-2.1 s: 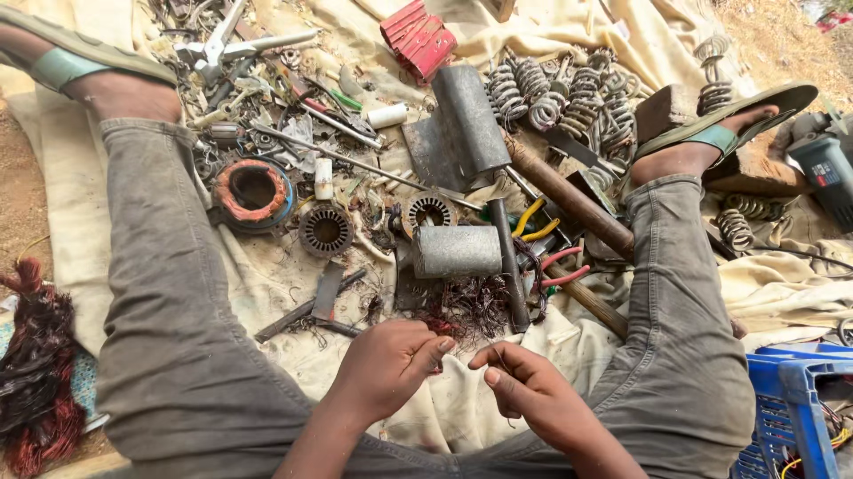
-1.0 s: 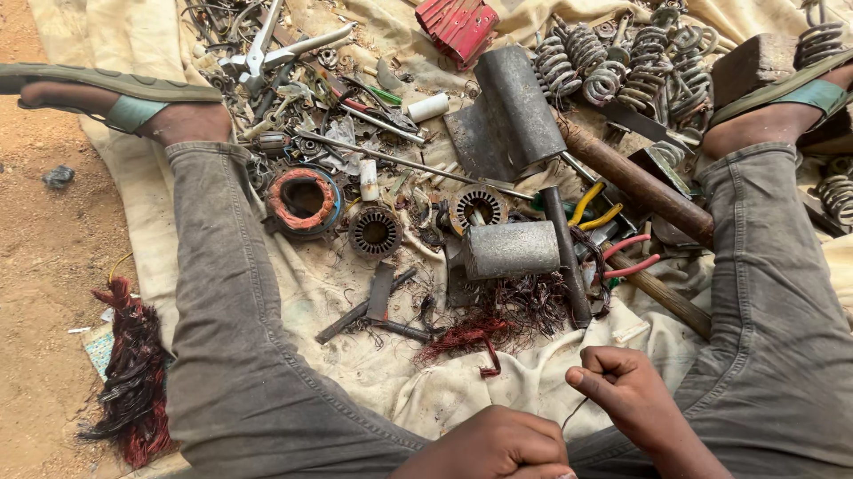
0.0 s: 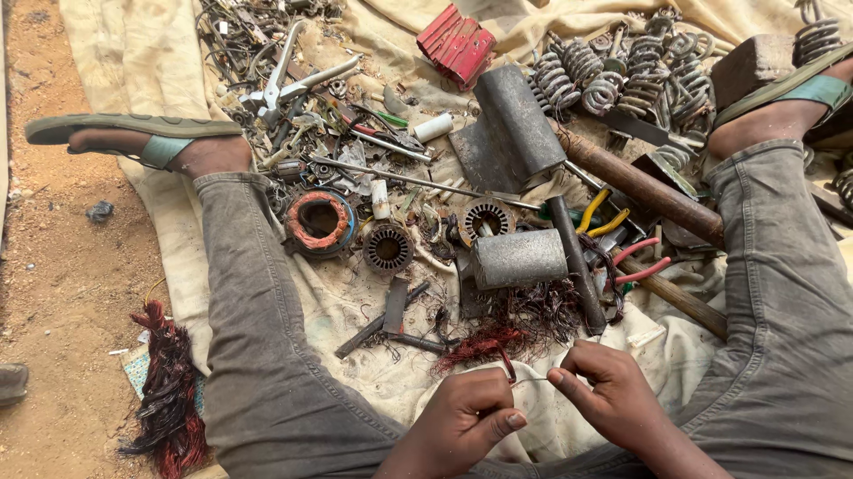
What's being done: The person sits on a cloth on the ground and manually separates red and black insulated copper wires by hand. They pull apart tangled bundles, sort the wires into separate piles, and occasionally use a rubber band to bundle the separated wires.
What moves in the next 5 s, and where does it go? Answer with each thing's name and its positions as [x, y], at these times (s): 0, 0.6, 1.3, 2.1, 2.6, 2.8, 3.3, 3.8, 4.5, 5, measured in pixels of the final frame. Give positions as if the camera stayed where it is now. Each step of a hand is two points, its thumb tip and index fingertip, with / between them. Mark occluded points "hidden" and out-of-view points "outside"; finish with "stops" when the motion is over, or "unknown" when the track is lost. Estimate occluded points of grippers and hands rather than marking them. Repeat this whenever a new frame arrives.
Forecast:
thin wire strand: [532, 381] [545, 358] [594, 317] [584, 290] [726, 327] [711, 322] [800, 257] [813, 267] outside outside
left hand: [526, 428]/[495, 425] [513, 370]/[497, 361] [575, 337]/[548, 334] [578, 278]/[563, 289] [725, 313]/[683, 309] [738, 295]/[681, 288] [711, 290]/[670, 282] [730, 314]/[686, 313] outside [825, 244]/[769, 284]
right hand: [552, 374]/[571, 381] [576, 358]/[605, 372] [625, 319]/[643, 330] [685, 334]/[647, 305] [735, 346]/[695, 322] [720, 354]/[707, 352] [845, 266]/[852, 251] outside outside outside

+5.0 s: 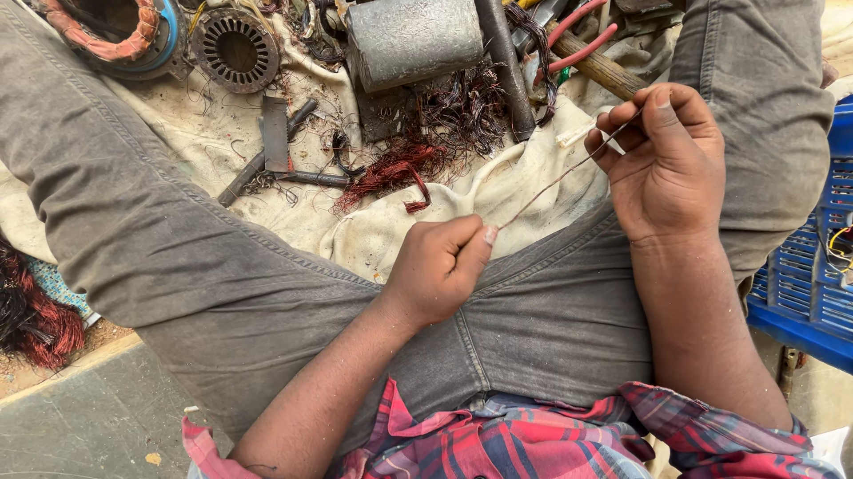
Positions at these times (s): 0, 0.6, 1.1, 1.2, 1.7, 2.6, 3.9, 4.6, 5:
thin wire strand: [566, 173] [565, 181] [589, 179] [611, 172] [715, 69] hidden hidden hidden hidden
bent red copper wire bundle: [422, 190] [422, 190] [422, 190] [422, 190] [422, 190] [422, 190] [399, 182] [431, 138] [442, 131]
left hand: [497, 233]/[472, 256] [504, 269]/[486, 283] [557, 304]/[510, 315] [561, 329]/[514, 334] [256, 217]/[287, 255] [260, 171]/[274, 229] [348, 164]/[347, 155] [396, 156]/[403, 148] [415, 161]/[411, 147]
right hand: [663, 92]/[648, 103] [643, 75]/[629, 83] [679, 56]/[672, 68] [717, 45]/[711, 60] [815, 35]/[787, 52] [420, 213]/[403, 166] [510, 77]/[525, 83] [428, 171]/[440, 156] [442, 139]/[438, 140]

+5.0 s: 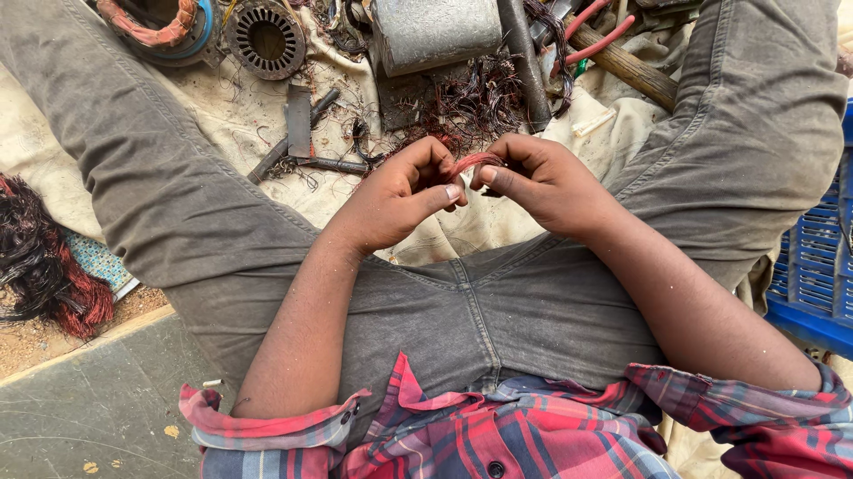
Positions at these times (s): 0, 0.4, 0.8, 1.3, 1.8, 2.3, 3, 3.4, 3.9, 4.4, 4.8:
bent red copper wire bundle: [473, 160] [488, 154] [487, 158] [472, 174] [455, 163] [471, 177] [460, 174] [468, 156] [559, 84] [576, 74] [578, 72]
tangled red copper wire clump: [444, 134] [444, 134] [444, 134] [444, 134] [444, 134] [444, 134] [444, 134] [444, 134] [444, 134] [444, 134] [414, 191]
left hand: [459, 191]/[455, 178] [462, 168]/[471, 189] [453, 159]/[466, 182] [451, 154]/[442, 190] [440, 167]/[425, 158] [457, 197]/[450, 156] [443, 154]/[436, 167] [452, 167]/[452, 153] [412, 135]/[403, 121] [414, 192]/[386, 144] [404, 194]/[391, 148]
right hand: [482, 173]/[477, 173] [526, 140]/[518, 174] [525, 165]/[498, 185] [488, 196]/[507, 204] [478, 188]/[485, 196] [507, 169]/[513, 205] [476, 193]/[494, 195] [499, 169]/[508, 199] [588, 107]/[572, 142] [605, 104]/[585, 137] [610, 107]/[588, 139]

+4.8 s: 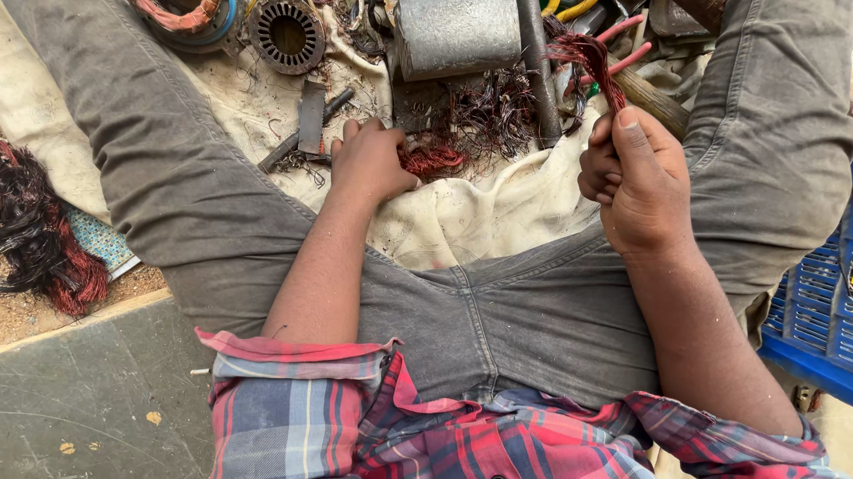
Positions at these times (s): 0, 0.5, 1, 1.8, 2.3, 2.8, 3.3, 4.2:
bent red copper wire bundle: [600, 72] [607, 72] [612, 79] [595, 84] [522, 144] [486, 165] [503, 150] [510, 172]
tangled red copper wire clump: [429, 160] [433, 143] [469, 137] [493, 136] [539, 140] [528, 139] [533, 147] [526, 152]
left hand: [410, 189]/[401, 142] [408, 164]/[387, 136] [408, 151]/[402, 135] [414, 141]/[427, 125] [495, 178]/[498, 146] [513, 181]/[505, 134] [494, 156]/[497, 109] [485, 145]/[502, 129]
right hand: [629, 111]/[603, 144] [634, 109]/[606, 140] [636, 111]/[608, 144] [622, 126]/[591, 148] [545, 180]/[541, 181] [512, 200]/[513, 196] [524, 184]/[527, 197] [542, 177]/[525, 183]

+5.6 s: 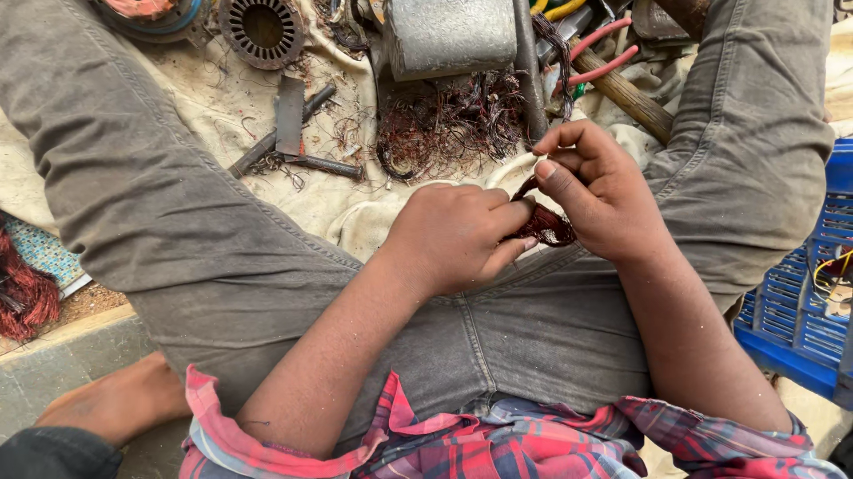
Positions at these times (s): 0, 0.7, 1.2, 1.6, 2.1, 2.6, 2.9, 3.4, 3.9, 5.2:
bent red copper wire bundle: [530, 189] [502, 182] [504, 181] [507, 175] [506, 163] [511, 183] [495, 180] [474, 143] [475, 137] [425, 127]
tangled red copper wire clump: [544, 224] [507, 206] [507, 212] [502, 195] [499, 193] [512, 202] [493, 186] [493, 137] [490, 128] [436, 102]
left hand: [524, 246]/[508, 226] [503, 232]/[474, 197] [503, 251]/[478, 198] [514, 216]/[486, 191] [511, 216]/[481, 184] [513, 230]/[483, 193] [514, 202]/[482, 181] [480, 152]/[461, 145] [488, 150]/[471, 109] [467, 119]/[458, 107]
right hand: [539, 171]/[540, 149] [512, 165]/[528, 173] [503, 163]/[518, 173] [515, 155]/[524, 161] [513, 168]/[521, 161] [513, 164]/[530, 183] [504, 166]/[526, 179] [475, 161]/[491, 168] [487, 160]/[497, 164] [515, 164]/[570, 103]

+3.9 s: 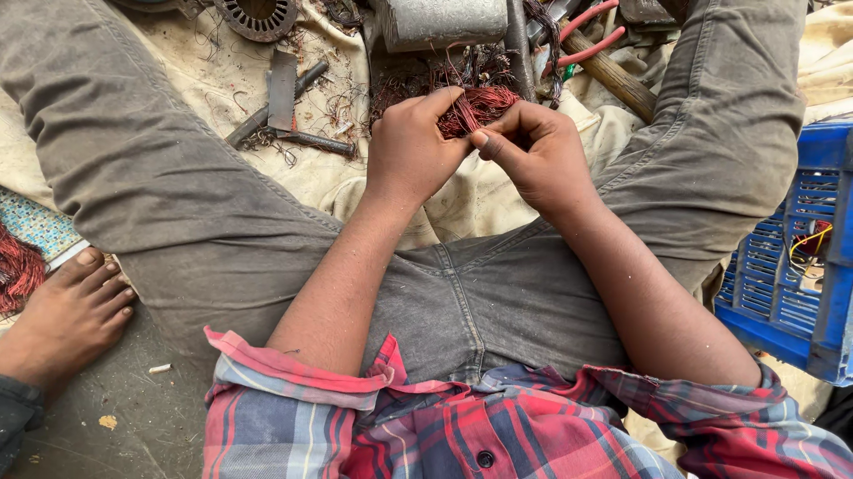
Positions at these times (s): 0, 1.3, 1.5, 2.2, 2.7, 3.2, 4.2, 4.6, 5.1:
bent red copper wire bundle: [465, 116] [415, 102] [444, 120] [492, 148] [451, 188] [440, 181] [465, 171] [440, 189] [415, 190]
tangled red copper wire clump: [480, 106] [426, 76] [458, 93] [468, 126] [447, 178] [437, 180] [446, 159] [435, 180] [415, 188]
left hand: [478, 129]/[461, 87] [457, 93]/[448, 82] [480, 120]/[467, 116] [439, 116]/[412, 41] [426, 243]/[458, 145] [461, 211]/[412, 174] [395, 219]/[419, 74] [395, 193]/[456, 71] [379, 71]/[401, 101]
right hand: [477, 138]/[487, 143] [504, 138]/[559, 80] [449, 161]/[501, 88] [447, 157]/[487, 131] [433, 232]/[453, 85] [430, 198]/[471, 83] [443, 209]/[426, 125] [453, 214]/[423, 194] [392, 209]/[405, 156]

